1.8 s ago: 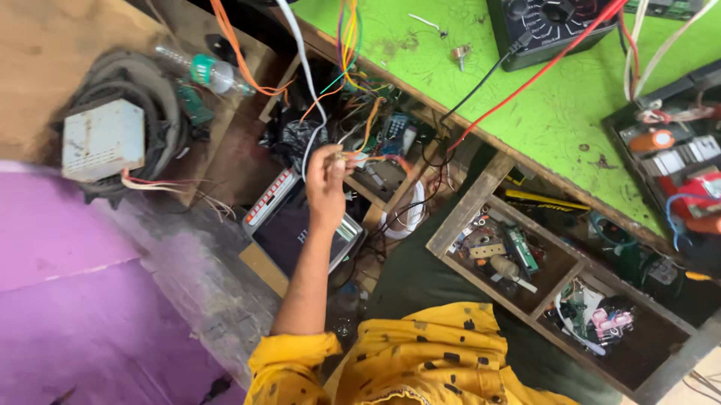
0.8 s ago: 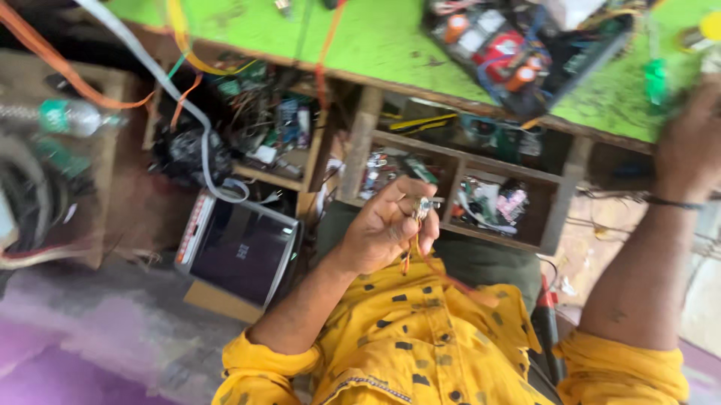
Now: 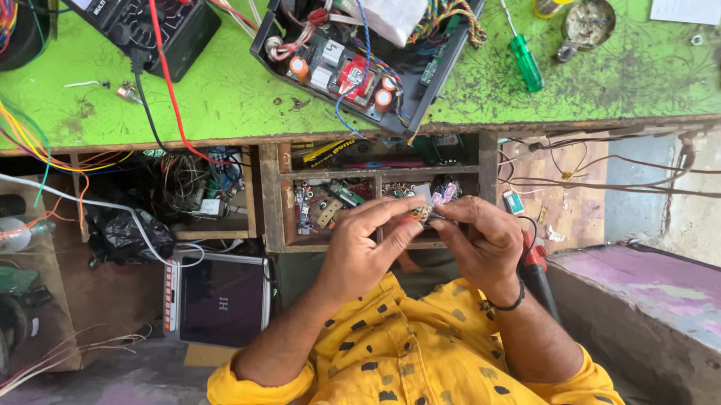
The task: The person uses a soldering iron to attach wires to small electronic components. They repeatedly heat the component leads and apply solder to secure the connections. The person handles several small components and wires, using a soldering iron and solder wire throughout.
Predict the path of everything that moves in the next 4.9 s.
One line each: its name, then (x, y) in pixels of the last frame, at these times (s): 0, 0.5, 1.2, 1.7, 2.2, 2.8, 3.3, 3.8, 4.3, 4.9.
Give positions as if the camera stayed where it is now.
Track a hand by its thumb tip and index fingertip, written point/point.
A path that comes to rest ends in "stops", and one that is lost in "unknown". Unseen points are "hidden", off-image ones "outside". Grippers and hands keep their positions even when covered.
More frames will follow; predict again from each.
small potentiometer with orange wire leads: (424, 213) (419, 209) (408, 229) (412, 237) hidden hidden (392, 259) (370, 236) (354, 229) (355, 224)
small dark metal potentiometer: (567, 52) (567, 52) (567, 52) (567, 52) (567, 52) (567, 52) (567, 52) (567, 52) (616, 60) (621, 59)
left hand: (421, 233)/(421, 197) (405, 216)/(412, 196) (397, 224)/(403, 218) (410, 247)/(410, 228) (400, 273)/(419, 263) (377, 287)/(401, 285) (388, 268)/(391, 252) (366, 238)/(371, 227) (348, 228)/(357, 217) (354, 234)/(347, 228)
right hand: (438, 222)/(447, 209) (428, 218)/(433, 207) (421, 231)/(428, 226) (421, 239)/(425, 232) (423, 250)/(412, 262) (407, 280)/(399, 278) (397, 275)/(405, 272) (512, 129)/(530, 124) (640, 62)/(651, 56) outside

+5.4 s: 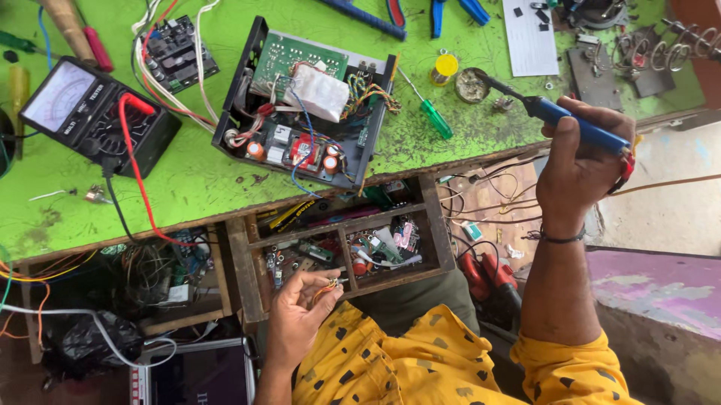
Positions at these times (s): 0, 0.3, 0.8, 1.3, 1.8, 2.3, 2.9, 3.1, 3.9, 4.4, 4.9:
small potentiometer with orange wire leads: (335, 283) (334, 282) (333, 283) (334, 281) (353, 280) stops
blue-handled soldering iron: (552, 111) (548, 110) (546, 110) (585, 134) (501, 273) (482, 268) stops
left hand: (336, 293)/(329, 286) (335, 292)/(329, 284) (333, 294)/(329, 284) (333, 292)/(330, 285) (351, 293)/(346, 280) (352, 291)/(345, 286) (353, 291)/(344, 287) (352, 291)/(344, 287) (357, 291)/(342, 291) stops
right hand: (571, 118)/(585, 116) (568, 115)/(583, 115) (564, 115)/(578, 113) (608, 142)/(616, 133) (560, 272)/(556, 245) (519, 268)/(520, 256) stops

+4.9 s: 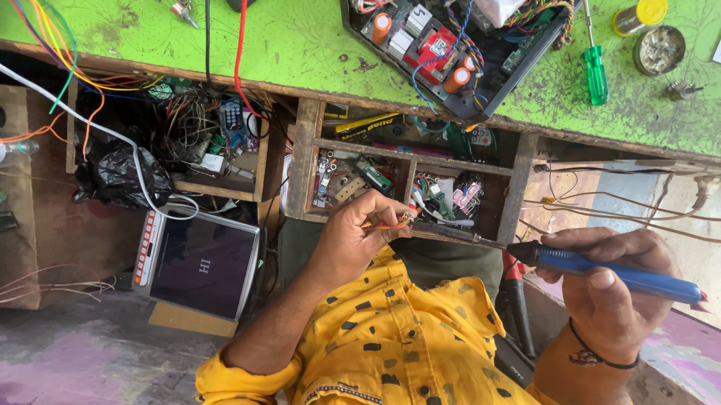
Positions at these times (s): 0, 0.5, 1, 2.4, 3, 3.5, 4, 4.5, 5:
small potentiometer with orange wire leads: (407, 217) (407, 219) (409, 221) (409, 224) (409, 225) (409, 222) (406, 220) (407, 218) (424, 220)
blue-handled soldering iron: (559, 260) (559, 258) (578, 257) (564, 259) (559, 258) (565, 257) (554, 261) (556, 257) (657, 262)
left hand: (406, 231)/(391, 224) (404, 230)/(388, 225) (409, 234)/(411, 214) (412, 238)/(395, 228) (413, 238)/(394, 227) (412, 236)/(389, 228) (411, 233)/(403, 215) (410, 231)/(403, 214) (433, 235)/(424, 215)
right hand: (601, 274)/(600, 264) (601, 273)/(598, 264) (627, 272)/(625, 261) (610, 269)/(609, 261) (602, 267)/(601, 259) (609, 270)/(606, 261) (598, 272)/(595, 264) (598, 268)/(594, 263) (638, 311)/(643, 271)

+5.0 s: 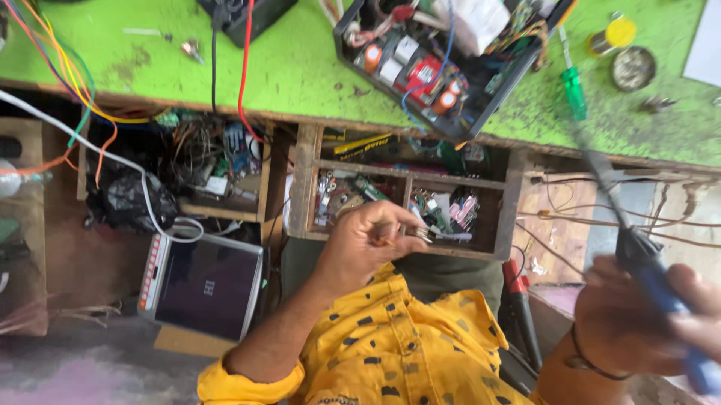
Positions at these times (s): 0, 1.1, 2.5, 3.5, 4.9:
small potentiometer with orange wire leads: (421, 234) (628, 213) (364, 159) (364, 167) (381, 133)
blue-handled soldering iron: (647, 268) (714, 208) outside (716, 148) (483, 201)
left hand: (430, 249)/(421, 229) outside (355, 155)/(369, 153) (362, 177)/(359, 155) (375, 142)/(371, 126)
right hand: (632, 317)/(635, 277) (637, 220)/(642, 216) outside outside (491, 216)/(507, 206)

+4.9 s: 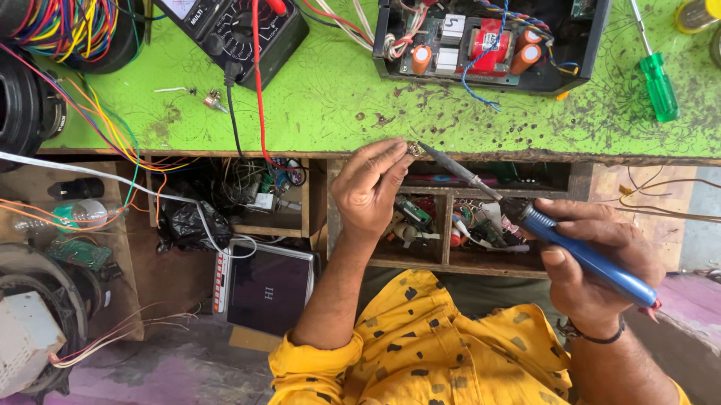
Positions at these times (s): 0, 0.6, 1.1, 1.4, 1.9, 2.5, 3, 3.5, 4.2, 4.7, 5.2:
right hand: (549, 244)/(569, 228) (552, 242)/(573, 226) (549, 245)/(567, 233) (564, 248)/(582, 228) (561, 247)/(573, 229) (558, 242)/(565, 226) (559, 244)/(576, 228) (545, 247)/(564, 236) stops

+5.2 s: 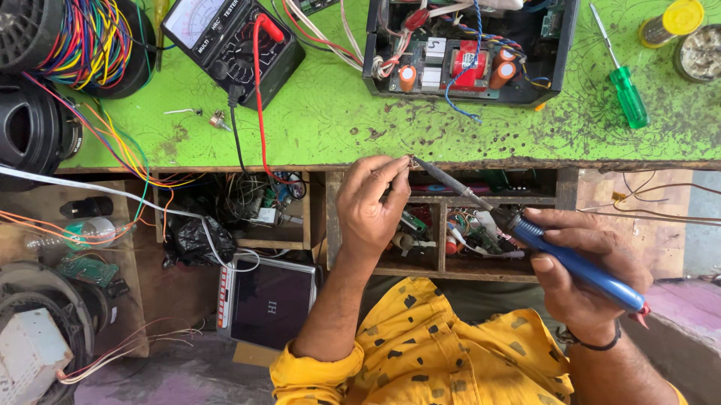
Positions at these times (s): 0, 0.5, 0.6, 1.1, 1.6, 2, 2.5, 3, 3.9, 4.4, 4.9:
small potentiometer with orange wire leads: (410, 160) (413, 162) (413, 162) (412, 161) (410, 158) (410, 158) (410, 158) (411, 157) (397, 176) (393, 232) (405, 227)
blue-handled soldering iron: (528, 233) (540, 239) (537, 244) (534, 242) (527, 238) (530, 246) (525, 243) (525, 244) outside outside outside
left hand: (405, 171)/(403, 155) (406, 172)/(403, 157) (407, 171)/(404, 156) (406, 171)/(404, 156) (403, 168)/(403, 152) (403, 167)/(403, 152) (404, 169)/(403, 152) (404, 169)/(403, 152) (404, 186)/(391, 172) (398, 241)/(393, 229) (407, 235)/(413, 221)
right hand: (539, 252)/(555, 241) (552, 258)/(568, 244) (547, 261)/(564, 247) (542, 260)/(558, 245) (535, 252)/(553, 245) (535, 261)/(555, 252) (529, 259)/(546, 248) (528, 256)/(548, 247) outside outside outside

